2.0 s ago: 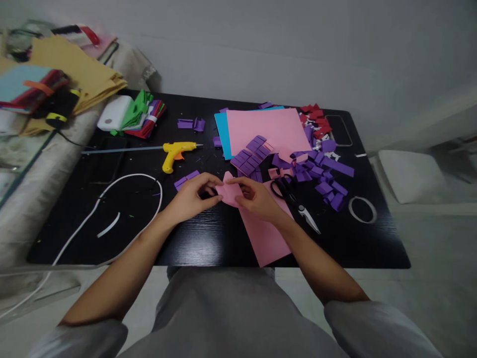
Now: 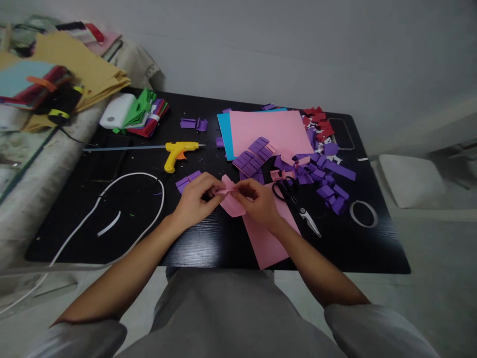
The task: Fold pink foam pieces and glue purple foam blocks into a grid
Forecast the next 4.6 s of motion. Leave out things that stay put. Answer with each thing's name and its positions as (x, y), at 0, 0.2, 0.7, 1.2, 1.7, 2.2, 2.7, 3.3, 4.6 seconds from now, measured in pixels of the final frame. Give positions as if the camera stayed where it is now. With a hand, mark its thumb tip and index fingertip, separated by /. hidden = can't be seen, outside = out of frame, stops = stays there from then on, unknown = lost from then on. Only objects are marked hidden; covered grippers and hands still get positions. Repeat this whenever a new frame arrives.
small folded pink sheet: (231, 197) (232, 198) (231, 201) (231, 202) (230, 207) (230, 220) (229, 229) (229, 221) (219, 208)
left hand: (225, 192)/(224, 191) (225, 190)/(224, 191) (226, 190)/(223, 191) (225, 191)/(220, 192) (222, 191)/(222, 188) (219, 207)/(223, 204) (220, 220)/(219, 219) (217, 208)/(216, 201) (210, 209)/(211, 203)
right hand: (230, 193)/(233, 189) (229, 193)/(234, 185) (227, 196)/(229, 188) (228, 197)/(227, 190) (227, 198)/(227, 191) (225, 212)/(225, 204) (226, 222)/(223, 213) (222, 214)/(222, 202) (216, 218)/(227, 188)

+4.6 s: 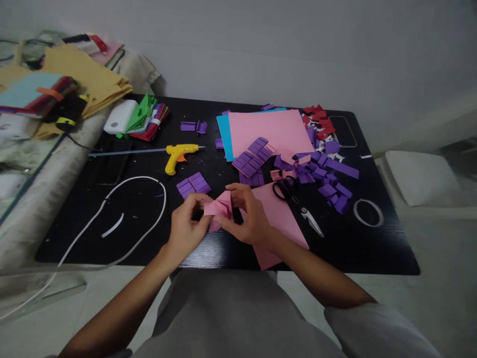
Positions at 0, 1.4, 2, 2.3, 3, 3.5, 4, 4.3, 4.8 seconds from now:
small folded pink sheet: (218, 209) (226, 219) (221, 220) (219, 212) (220, 212) (226, 211) (236, 217) (234, 215) (229, 231)
left hand: (210, 210)/(210, 204) (212, 212)/(219, 212) (212, 211)/(218, 208) (209, 208)/(213, 204) (213, 204)/(214, 202) (214, 207)/(214, 199) (222, 207)/(222, 206) (221, 202)/(221, 203) (223, 230)/(229, 217)
right hand: (215, 219)/(225, 189) (223, 207)/(227, 195) (223, 207)/(226, 195) (219, 221)/(220, 191) (220, 206)/(226, 189) (224, 206)/(230, 190) (222, 207)/(227, 201) (222, 206)/(228, 199) (216, 228)/(222, 203)

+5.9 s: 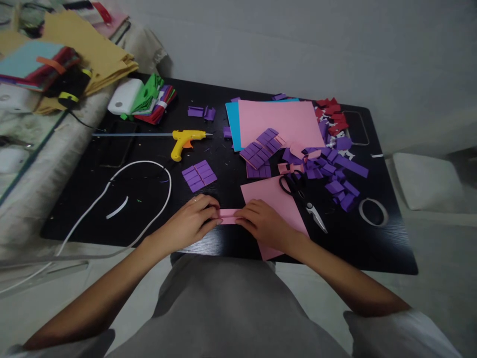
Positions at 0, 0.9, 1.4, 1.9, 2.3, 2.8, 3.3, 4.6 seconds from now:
small folded pink sheet: (228, 216) (235, 215) (237, 215) (239, 214) (238, 214) (235, 211) (234, 211) (235, 178)
left hand: (220, 219)/(219, 220) (221, 225)/(233, 221) (224, 228)/(242, 220) (221, 225)/(244, 218) (219, 224)/(241, 218) (216, 225)/(236, 216) (226, 212)/(231, 208) (238, 172)/(235, 172)
right hand: (235, 220)/(233, 220) (248, 221)/(240, 220) (251, 228)/(241, 220) (251, 228)/(243, 219) (256, 224)/(253, 213) (243, 232)/(235, 218) (242, 209)/(235, 204) (234, 177)/(239, 172)

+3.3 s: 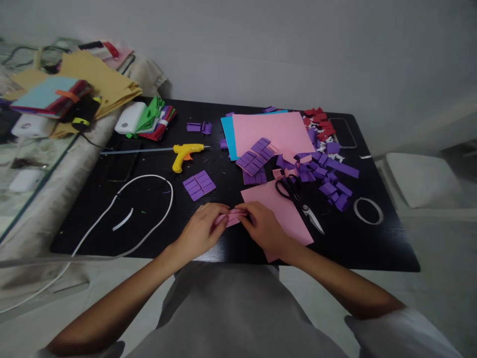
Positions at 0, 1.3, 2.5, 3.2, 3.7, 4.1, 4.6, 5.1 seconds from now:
small folded pink sheet: (233, 217) (232, 185) (232, 188) (233, 192) (232, 188) (230, 185) (235, 181) (236, 178)
left hand: (225, 219)/(230, 215) (234, 180)/(233, 180) (232, 181)/(236, 182) (233, 185)/(237, 188) (234, 180)/(233, 179) (232, 177)/(229, 174) (232, 178)/(225, 160) (231, 176)/(228, 173)
right hand: (241, 215)/(234, 210) (231, 184)/(236, 180) (236, 179)/(238, 181) (239, 185)/(238, 190) (236, 183)/(240, 176) (235, 183)/(237, 177) (234, 182)/(236, 179) (240, 177)/(241, 174)

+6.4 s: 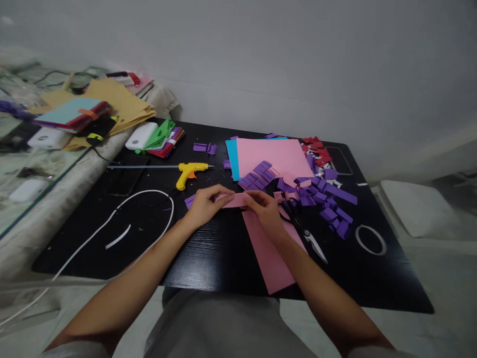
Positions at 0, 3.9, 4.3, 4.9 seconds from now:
small folded pink sheet: (235, 200) (216, 225) (216, 225) (221, 228)

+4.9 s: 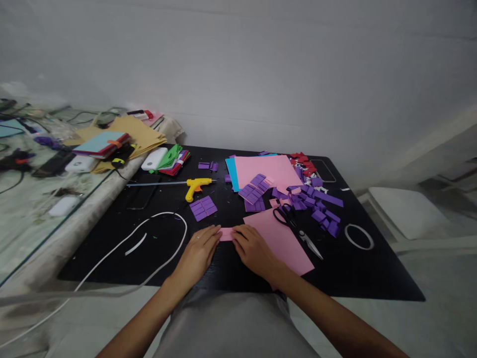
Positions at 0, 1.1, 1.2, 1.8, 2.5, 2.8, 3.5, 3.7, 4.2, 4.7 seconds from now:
left hand: (217, 241)/(225, 234) (217, 242)/(226, 235) (217, 242)/(225, 235) (216, 243)/(225, 236) (218, 237)/(217, 223) (223, 238)/(224, 236) (222, 235)/(222, 238) (223, 232)/(222, 235) (219, 230)/(217, 234) (225, 237)/(224, 242)
right hand: (236, 240)/(227, 235) (233, 240)/(224, 238) (233, 240)/(224, 239) (232, 241)/(225, 238) (235, 235)/(225, 229) (237, 238)/(228, 233) (232, 235)/(230, 238) (234, 232)/(232, 233) (238, 231)/(238, 232) (236, 239)/(236, 243)

